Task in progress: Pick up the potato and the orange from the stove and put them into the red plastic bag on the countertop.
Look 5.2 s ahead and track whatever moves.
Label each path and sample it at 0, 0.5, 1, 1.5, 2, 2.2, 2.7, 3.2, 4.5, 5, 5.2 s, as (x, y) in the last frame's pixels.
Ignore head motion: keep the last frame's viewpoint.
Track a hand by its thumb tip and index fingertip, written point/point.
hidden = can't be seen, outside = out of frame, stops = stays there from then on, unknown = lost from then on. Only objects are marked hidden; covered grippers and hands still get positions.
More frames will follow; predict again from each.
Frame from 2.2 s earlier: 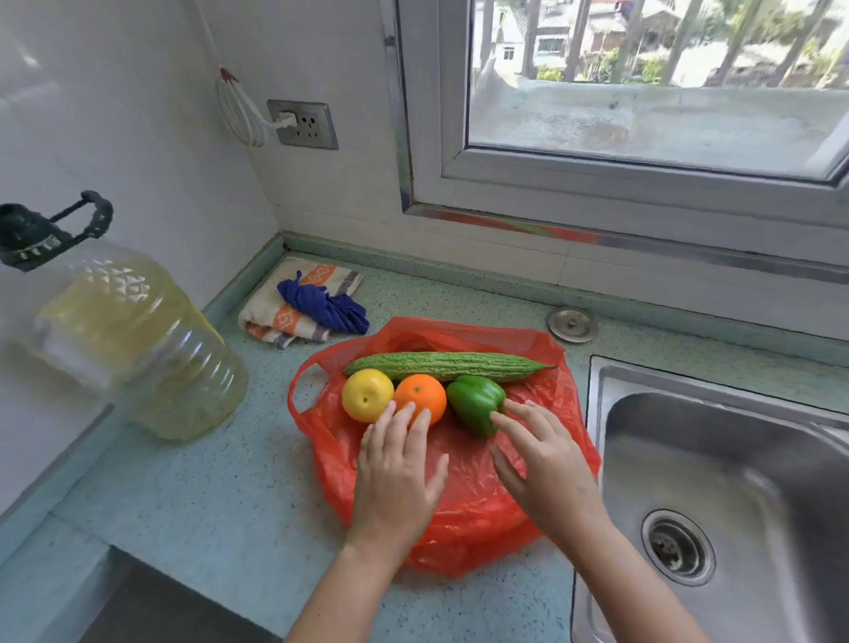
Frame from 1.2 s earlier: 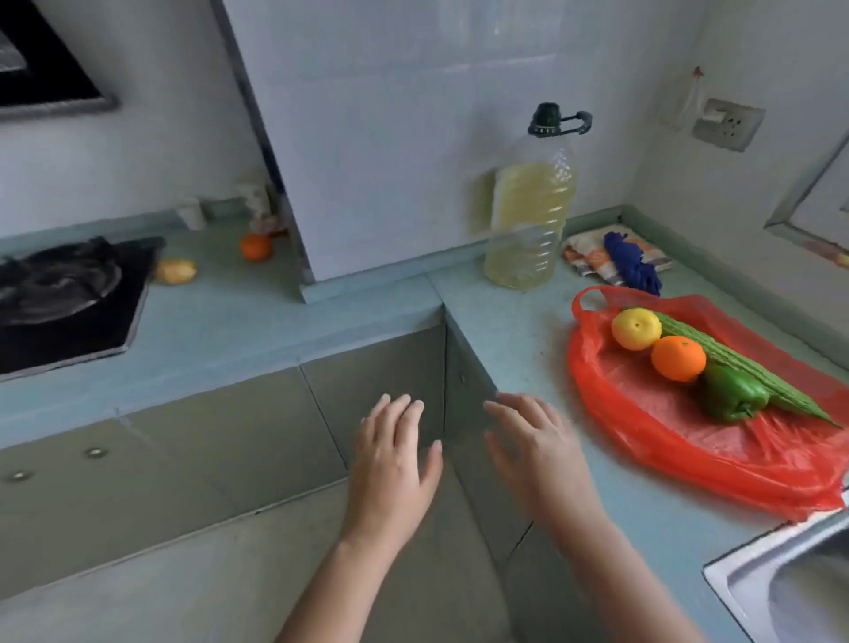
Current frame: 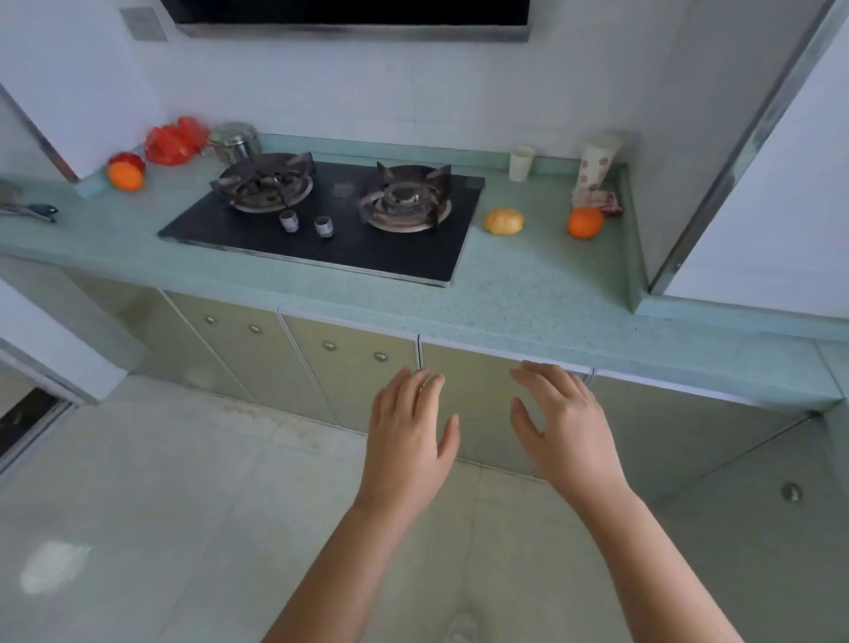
yellow-brown potato: (503, 221) (503, 221) (503, 221) (503, 221) (503, 221) (510, 222) (510, 224) (512, 219) (632, 284) outside outside
orange: (585, 223) (585, 223) (585, 223) (585, 223) (585, 223) (583, 222) (574, 224) (575, 222) (738, 368) outside outside
left hand: (448, 410)/(436, 380) (459, 295)/(454, 276) (451, 218)/(450, 203) (490, 208)/(489, 185) (525, 205)/(516, 195) (525, 214)/(515, 208) (526, 224)/(517, 206) (525, 224)/(521, 201) (630, 303)/(670, 271) outside outside
right hand: (521, 401)/(516, 373) (513, 285)/(515, 269) (494, 219)/(500, 201) (543, 211)/(553, 198) (572, 208)/(587, 196) (567, 217)/(583, 203) (558, 219)/(577, 202) (555, 220)/(576, 196) (683, 342)/(766, 329) outside outside

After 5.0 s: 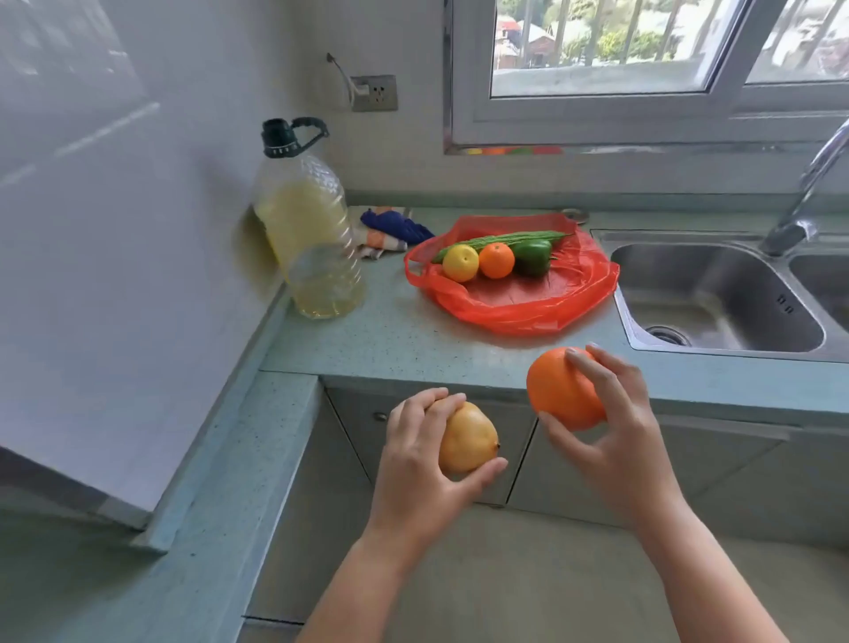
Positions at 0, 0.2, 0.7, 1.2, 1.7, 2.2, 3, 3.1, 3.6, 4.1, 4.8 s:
yellow-brown potato: (464, 439) (474, 402) (479, 293) (490, 271) (498, 291) (494, 295) (486, 287) stops
orange: (568, 388) (575, 371) (547, 292) (544, 266) (541, 276) (530, 281) (521, 283) stops
left hand: (507, 462)/(472, 394) (511, 417)/(479, 364) (502, 296)/(480, 269) (509, 266)/(488, 252) (515, 300)/(500, 276) (508, 305)/(498, 276) (496, 300)/(494, 268) (497, 299)/(496, 266) (499, 300)/(496, 268) (510, 272)/(499, 263) (541, 272)/(545, 258)
right hand: (540, 420)/(557, 356) (549, 397)/(566, 340) (524, 304)/(543, 262) (525, 274)/(540, 241) (528, 285)/(533, 258) (523, 296)/(522, 264) (518, 297)/(514, 267) (517, 298)/(514, 267) (517, 298)/(516, 265) (526, 285)/(530, 256) (565, 270)/(579, 257)

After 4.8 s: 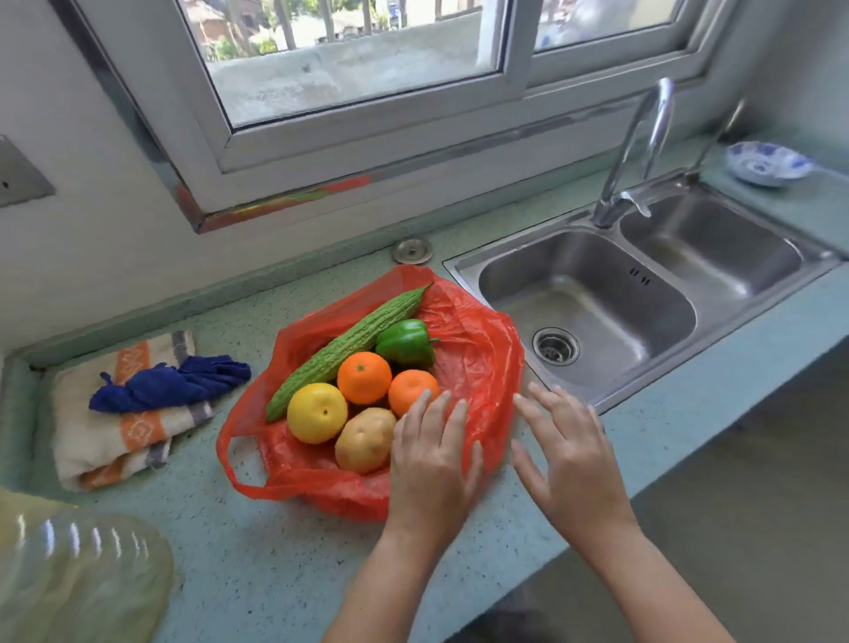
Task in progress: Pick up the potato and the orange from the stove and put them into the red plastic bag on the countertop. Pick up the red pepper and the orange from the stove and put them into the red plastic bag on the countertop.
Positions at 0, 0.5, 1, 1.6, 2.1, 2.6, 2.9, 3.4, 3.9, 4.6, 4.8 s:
left hand: (473, 438)/(460, 402) (662, 513)/(658, 467) outside unknown
right hand: (514, 435)/(516, 394) (744, 555)/(752, 505) outside unknown

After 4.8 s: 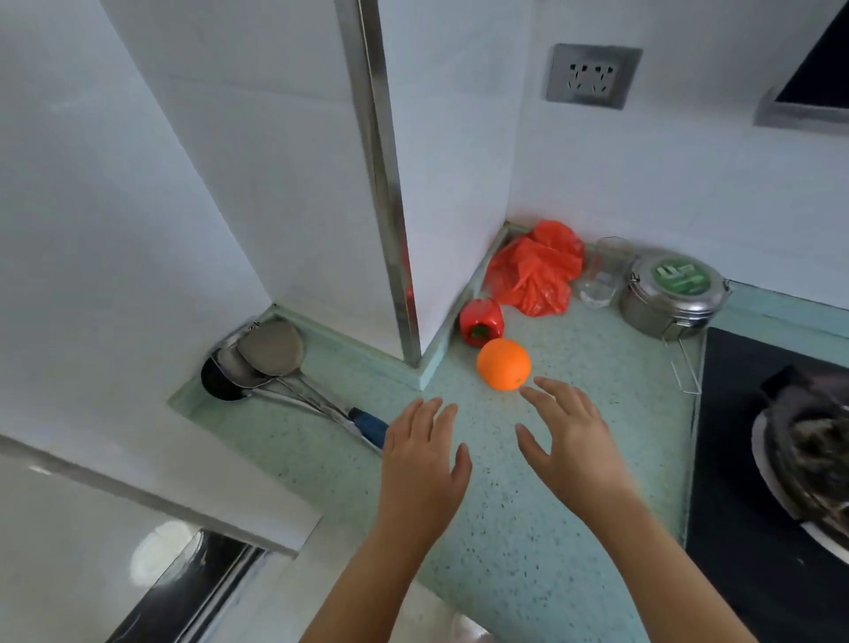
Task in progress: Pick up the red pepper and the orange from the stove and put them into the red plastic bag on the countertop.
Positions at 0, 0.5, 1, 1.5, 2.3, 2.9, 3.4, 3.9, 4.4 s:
red bell pepper: (482, 322) (482, 322) (482, 322) (489, 316) (492, 326) (536, 315) (587, 363) (733, 500) hidden
orange: (503, 365) (503, 365) (503, 365) (519, 357) (551, 354) (598, 357) (678, 428) outside hidden
left hand: (461, 443)/(450, 412) (483, 350)/(477, 332) (487, 331)/(485, 307) (493, 334)/(490, 307) (498, 357)/(501, 313) (556, 339)/(544, 283) (610, 394)/(606, 333) (762, 558)/(771, 472) unknown
right hand: (521, 434)/(525, 393) (505, 370)/(515, 334) (487, 358)/(504, 324) (502, 352)/(523, 323) (531, 349)/(559, 321) (569, 352)/(609, 318) (633, 415)/(705, 381) (772, 600)/outside unknown

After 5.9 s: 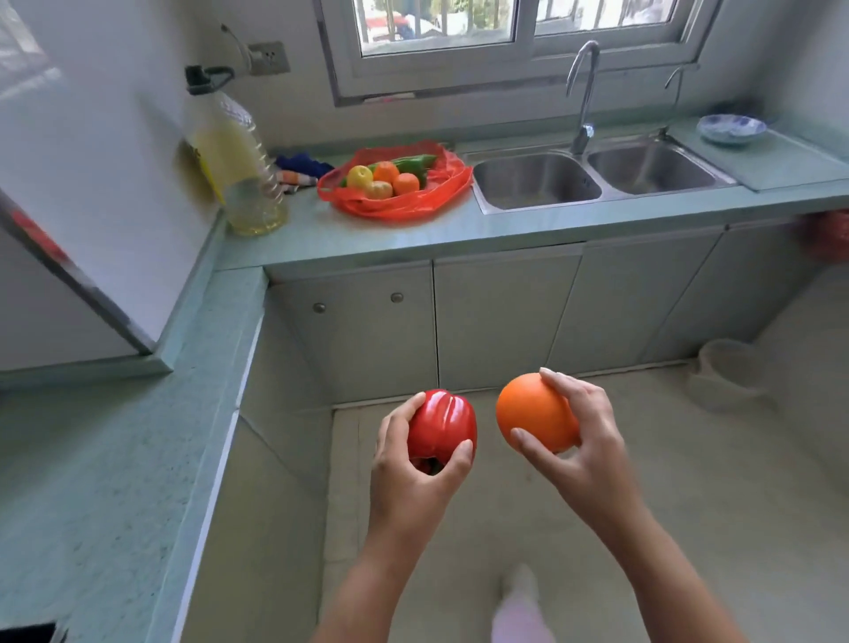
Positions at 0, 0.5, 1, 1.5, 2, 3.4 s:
red bell pepper: (440, 430) (529, 243) (454, 199) (403, 168) (412, 146) (406, 142)
orange: (537, 414) (588, 230) (506, 185) (446, 154) (443, 147) (432, 167)
left hand: (476, 450)/(436, 395) (554, 252)/(525, 223) (472, 203)/(451, 184) (416, 170)/(396, 154) (426, 147)/(408, 136) (422, 136)/(391, 139)
right hand: (512, 436)/(539, 372) (572, 246)/(588, 202) (495, 198)/(504, 165) (435, 166)/(444, 137) (435, 155)/(438, 135) (425, 171)/(425, 157)

